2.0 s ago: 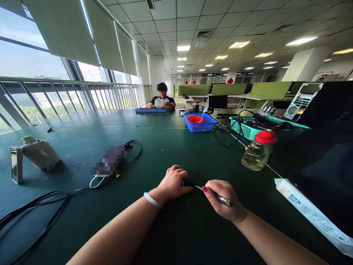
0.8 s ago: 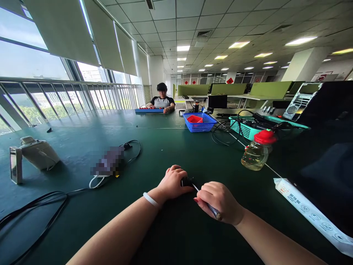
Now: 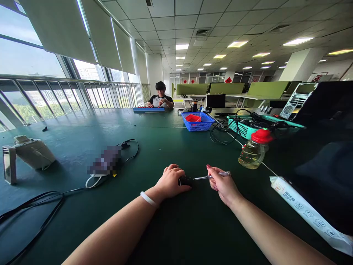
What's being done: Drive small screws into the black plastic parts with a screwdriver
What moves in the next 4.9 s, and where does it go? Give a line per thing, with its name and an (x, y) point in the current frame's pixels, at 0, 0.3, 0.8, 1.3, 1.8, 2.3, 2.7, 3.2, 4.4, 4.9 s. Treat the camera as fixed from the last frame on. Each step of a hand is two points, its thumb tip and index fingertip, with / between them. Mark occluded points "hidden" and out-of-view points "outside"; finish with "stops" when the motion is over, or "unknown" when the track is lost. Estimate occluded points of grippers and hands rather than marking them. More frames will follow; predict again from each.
left hand: (190, 190)/(185, 180) (190, 190)/(185, 180) (190, 190)/(185, 181) (190, 190)/(186, 180) (189, 190)/(185, 181) (189, 190)/(186, 180) (189, 190)/(186, 180) (189, 190)/(186, 180) (190, 189)/(186, 180) (186, 185)/(188, 172)
right hand: (206, 164)/(211, 176) (208, 164)/(211, 177) (207, 165)/(211, 178) (207, 165)/(212, 178) (206, 166)/(211, 177) (206, 166)/(210, 177) (205, 167)/(210, 178) (205, 166)/(210, 177) (208, 164)/(212, 180) (202, 170)/(205, 179)

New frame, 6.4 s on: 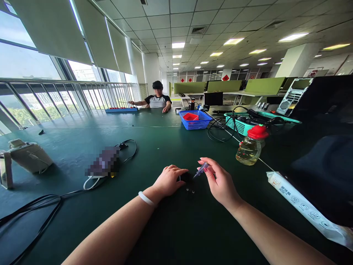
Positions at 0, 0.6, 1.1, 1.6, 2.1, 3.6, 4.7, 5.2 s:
slim screwdriver with clear handle: (201, 169) (191, 176) (191, 178) (196, 173) (207, 169) (208, 169) stops
small black plastic part: (185, 177) (184, 177) (183, 178) (184, 177) (181, 175) (186, 188) (86, 194) (96, 193)
left hand: (185, 183)/(188, 171) (186, 183)/(190, 172) (186, 183)/(188, 172) (185, 182)/(189, 170) (178, 172)/(180, 162) (189, 195)/(196, 182) (89, 182)/(92, 176) (91, 184)/(96, 177)
right hand: (206, 167)/(200, 160) (198, 181)/(186, 179) (201, 183)/(190, 180) (199, 174)/(192, 168) (211, 173)/(208, 165) (204, 169)/(200, 159) (205, 169)/(201, 156) (206, 167)/(204, 155)

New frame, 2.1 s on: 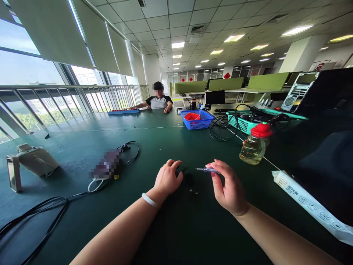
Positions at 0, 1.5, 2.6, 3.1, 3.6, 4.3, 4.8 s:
small black plastic part: (184, 176) (189, 189) (91, 196) (101, 195) stops
left hand: (181, 173)/(182, 162) (192, 196)/(199, 183) (93, 184)/(96, 178) (95, 186)/(100, 179) (95, 188)/(101, 180) (98, 186)/(101, 181) (101, 187)/(99, 183)
right hand: (214, 174)/(211, 165) (207, 170)/(203, 159) (207, 170)/(204, 157) (209, 168)/(207, 155) (210, 167)/(208, 155) (209, 169)/(206, 156) (209, 170)/(206, 156)

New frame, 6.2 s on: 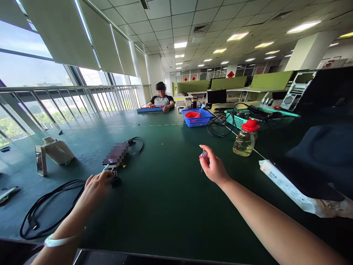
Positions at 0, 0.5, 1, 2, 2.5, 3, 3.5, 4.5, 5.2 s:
slim screwdriver with clear handle: (204, 156) (203, 156) (202, 155) (205, 154) (198, 158) (199, 164) (196, 168) (192, 186) (197, 173)
small black plastic part: (116, 182) (115, 179) (116, 182) (187, 170) (183, 169) (183, 168) stops
left hand: (109, 179)/(112, 175) (114, 181)/(117, 170) (117, 182)/(119, 177) (188, 173)/(190, 167) (188, 175)/(188, 164) (186, 172)/(184, 164) (185, 170)/(182, 164) stops
right hand: (201, 157)/(199, 147) (201, 157)/(199, 147) (200, 157)/(197, 147) (201, 154)/(201, 147) (196, 161)/(194, 149) (195, 161)/(197, 165) (191, 166)/(192, 168) (182, 186)/(189, 186) (189, 169)/(192, 175)

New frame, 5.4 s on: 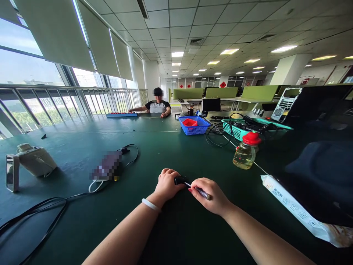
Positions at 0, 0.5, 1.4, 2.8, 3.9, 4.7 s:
slim screwdriver with clear handle: (200, 191) (199, 193) (195, 198) (197, 199) (198, 195) (200, 193)
right hand: (191, 188)/(194, 194) (189, 190)/(193, 195) (187, 198)/(190, 199) (190, 195)/(193, 200) (192, 191)/(191, 195) (193, 190)/(192, 195)

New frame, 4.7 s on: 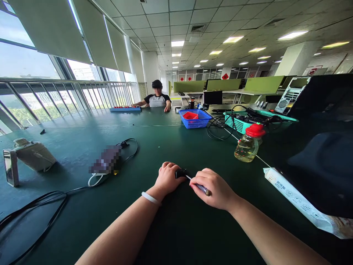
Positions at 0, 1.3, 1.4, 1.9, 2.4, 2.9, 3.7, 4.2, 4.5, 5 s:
slim screwdriver with clear handle: (200, 186) (200, 188) (199, 188) (199, 188) (200, 189) (198, 192) (202, 188) (202, 187) (203, 186) (207, 175)
right hand: (193, 183)/(191, 188) (192, 185)/(192, 189) (192, 186)/(192, 190) (192, 185)/(192, 189) (193, 185)/(193, 190) (193, 187)/(193, 193) (196, 185)/(195, 190) (196, 184)/(196, 190) (197, 183)/(197, 188) (200, 171)/(200, 177)

